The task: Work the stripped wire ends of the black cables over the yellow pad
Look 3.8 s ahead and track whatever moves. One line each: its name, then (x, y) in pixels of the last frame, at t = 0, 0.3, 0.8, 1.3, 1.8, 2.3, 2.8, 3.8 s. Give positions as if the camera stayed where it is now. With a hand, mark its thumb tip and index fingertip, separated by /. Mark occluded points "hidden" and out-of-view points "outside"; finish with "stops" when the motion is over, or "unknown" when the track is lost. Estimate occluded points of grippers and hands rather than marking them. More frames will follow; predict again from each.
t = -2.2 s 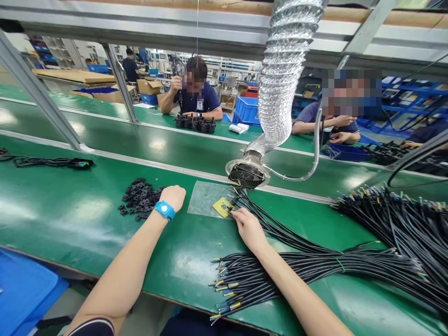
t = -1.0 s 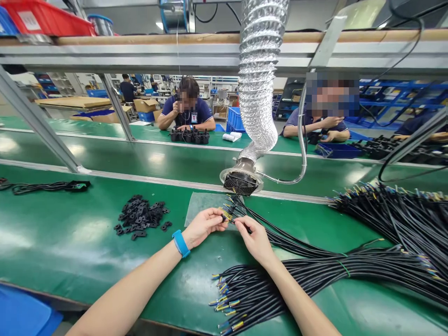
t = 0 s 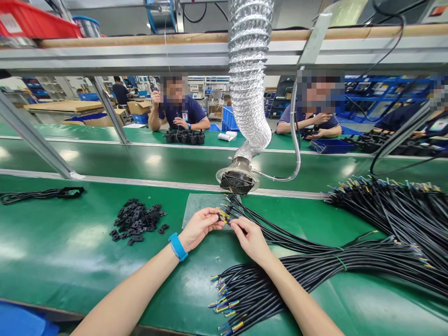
small black plastic clip: (221, 217) (221, 217) (225, 226) (226, 225) (227, 232) (227, 227) (232, 229) (231, 228)
left hand: (220, 215)/(220, 213) (221, 216)/(220, 213) (229, 228)/(224, 225) (227, 228)/(226, 226) (231, 234)/(226, 230) (230, 230)/(225, 225) (234, 234)/(233, 231) (233, 230)/(229, 224)
right hand: (233, 222)/(227, 226) (232, 223)/(227, 227) (231, 226)/(227, 233) (226, 225)/(222, 230) (227, 231)/(225, 237) (228, 230)/(225, 231) (231, 230)/(231, 241) (231, 231)/(228, 230)

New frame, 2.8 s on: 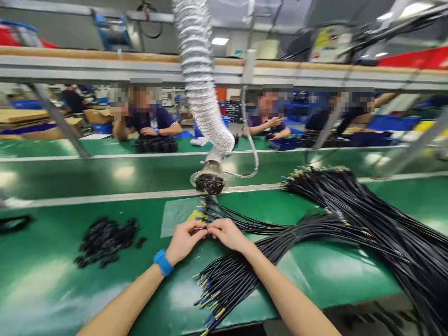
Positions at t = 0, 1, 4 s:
small black plastic clip: (206, 229) (205, 228) (203, 220)
left hand: (207, 232)/(207, 231) (206, 229)/(204, 225) (208, 249)/(218, 247)
right hand: (206, 230)/(207, 241) (206, 231)/(203, 230) (205, 225)/(202, 222)

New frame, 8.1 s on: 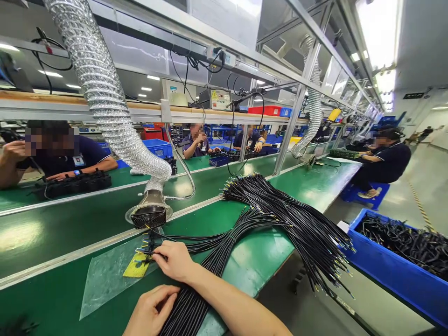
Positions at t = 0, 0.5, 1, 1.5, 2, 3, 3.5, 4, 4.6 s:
left hand: (177, 293)/(182, 293) (177, 294)/(182, 294) (178, 292)/(182, 293) (173, 293)/(181, 293) (173, 293)/(182, 296) (163, 303)/(162, 308) (142, 288)/(141, 297) (144, 269)/(138, 289) (119, 259)/(114, 277)
right hand: (152, 257)/(152, 255) (152, 258)/(153, 256) (161, 254)/(159, 249) (163, 252)/(159, 251) (165, 241)/(162, 241) (161, 288)/(160, 288) (153, 289)/(154, 285) (148, 275)/(144, 287) (152, 266)/(147, 269)

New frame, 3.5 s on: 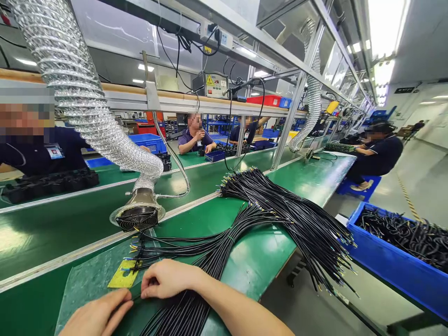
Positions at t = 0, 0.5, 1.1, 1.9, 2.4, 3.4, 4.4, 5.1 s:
black cable with stripped ends: (196, 264) (194, 266) (189, 260) (195, 261) (183, 261) (183, 261) (201, 253) (202, 255)
bunch of black cables with clips: (181, 247) (181, 247) (181, 247) (181, 247) (191, 241) (199, 228) (190, 230) (190, 230)
left hand: (130, 300)/(130, 308) (130, 280)/(124, 303) (102, 268)/(97, 288) (109, 272)/(103, 292) (111, 274)/(103, 295) (111, 273)/(102, 296) (111, 272)/(106, 292) (112, 274)/(109, 290)
right hand: (143, 300)/(144, 295) (136, 285)/(132, 299) (142, 272)/(137, 276) (147, 262)/(144, 265) (165, 247)/(168, 229) (177, 209)/(177, 199) (148, 275)/(149, 271) (148, 266)/(148, 269)

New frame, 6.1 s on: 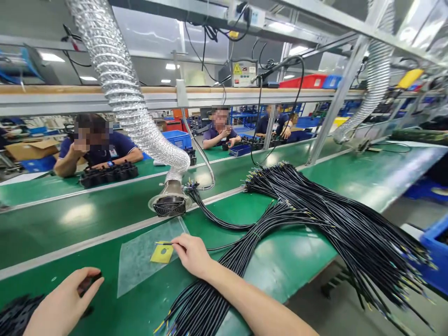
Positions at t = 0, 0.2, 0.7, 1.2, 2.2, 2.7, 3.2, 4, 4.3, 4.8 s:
black cable with stripped ends: (216, 249) (215, 251) (224, 247) (222, 249) (221, 251) (217, 251) (221, 250) (225, 247) (225, 245) (224, 243)
small black plastic clip: hidden (122, 246) (174, 229) (169, 227) (163, 232) hidden hidden (179, 241) (174, 234) (176, 237)
right hand: (173, 245)/(169, 246) (176, 239)/(172, 243) (184, 228)/(182, 241) (179, 231)/(182, 244) (179, 237)/(174, 245) (174, 239)/(175, 238) (177, 240)/(178, 239) (178, 239)/(183, 253) (179, 236)/(177, 238) (178, 240)/(175, 245)

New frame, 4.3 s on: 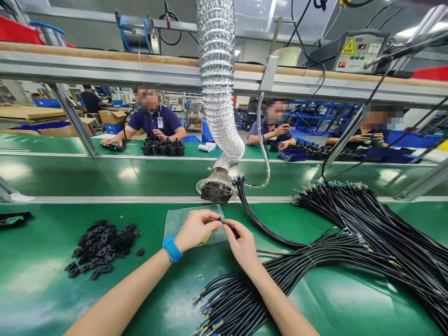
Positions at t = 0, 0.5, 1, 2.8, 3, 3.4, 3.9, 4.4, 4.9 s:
black cable with stripped ends: hidden hidden hidden (251, 276) (268, 259) (254, 240) (260, 249) (261, 246) (261, 251)
small black plastic clip: hidden hidden hidden hidden hidden (138, 246) (166, 235) (207, 227) (207, 235)
left hand: (221, 224)/(223, 221) (223, 228)/(225, 226) (225, 230)/(227, 229) unknown
right hand: (225, 224)/(220, 225) (224, 228)/(218, 231) (224, 230)/(219, 237) (219, 280)/(223, 280) (223, 246)/(218, 247) (216, 230)/(211, 230) (217, 228)/(212, 232) (216, 232)/(212, 240) (213, 238)/(210, 248)

